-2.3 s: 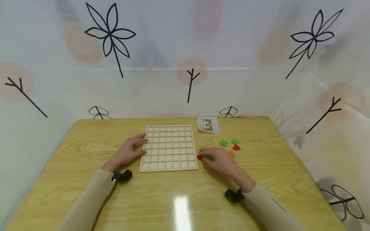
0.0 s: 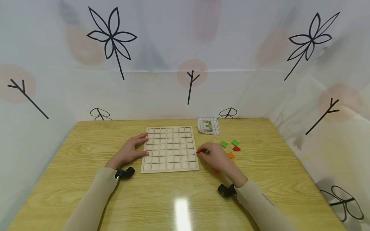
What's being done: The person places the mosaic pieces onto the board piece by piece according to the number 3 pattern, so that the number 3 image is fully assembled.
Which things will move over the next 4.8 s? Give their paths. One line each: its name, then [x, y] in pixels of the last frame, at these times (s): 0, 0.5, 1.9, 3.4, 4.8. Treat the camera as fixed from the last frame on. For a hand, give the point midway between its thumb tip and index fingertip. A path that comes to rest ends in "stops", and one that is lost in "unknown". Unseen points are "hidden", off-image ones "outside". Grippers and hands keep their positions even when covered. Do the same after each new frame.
red quarter-circle mosaic piece: [199, 151] [195, 146] [178, 134] stops
right hand: [203, 154] [199, 148] [183, 135] stops

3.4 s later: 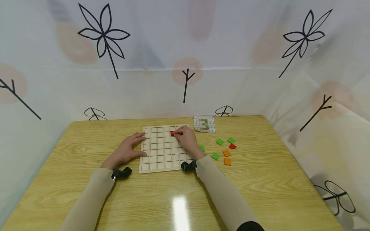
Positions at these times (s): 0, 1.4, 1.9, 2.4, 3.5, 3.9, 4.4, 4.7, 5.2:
right hand: [178, 135] [180, 134] [190, 131] [200, 138] [206, 146] stops

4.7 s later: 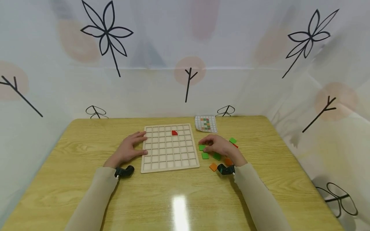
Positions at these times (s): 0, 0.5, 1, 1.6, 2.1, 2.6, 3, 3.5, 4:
green square mosaic piece: [202, 148] [202, 147] [202, 146] [198, 143] [188, 139] [178, 136] [173, 135] [171, 134] [170, 134]
right hand: [206, 147] [206, 148] [206, 147] [202, 144] [192, 140] [182, 137] [178, 135] stops

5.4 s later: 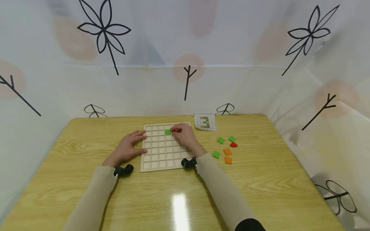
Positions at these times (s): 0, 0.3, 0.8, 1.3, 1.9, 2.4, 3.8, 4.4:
orange square mosaic piece: [227, 151] [227, 151] [227, 151] [227, 151] [227, 151] [227, 152] [228, 151] [218, 147]
right hand: [176, 132] [180, 130] [192, 129] [212, 136] [228, 148] [232, 154] [233, 151] [223, 148]

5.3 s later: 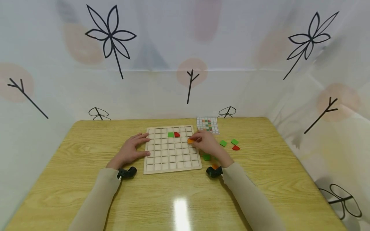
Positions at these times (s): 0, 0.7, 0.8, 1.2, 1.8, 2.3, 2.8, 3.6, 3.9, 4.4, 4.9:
orange square mosaic piece: [191, 141] [175, 137] [173, 138] [167, 137] [165, 136] stops
right hand: [195, 142] [179, 138] [177, 138] [172, 137] [170, 136] [170, 135] [169, 136] [170, 136] [172, 133] [176, 132] [186, 130]

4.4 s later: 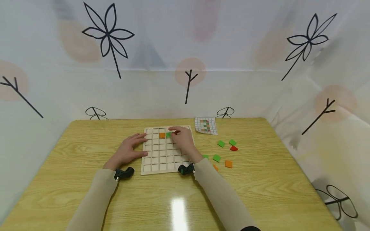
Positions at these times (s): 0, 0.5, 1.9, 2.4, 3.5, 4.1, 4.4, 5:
green square mosaic piece: [217, 158] [217, 158] [217, 158] [217, 158] [217, 158] [219, 154] [218, 154] [212, 151]
right hand: [174, 132] [185, 130] [224, 155] [223, 157] [222, 159] [224, 156] [224, 155] [218, 152]

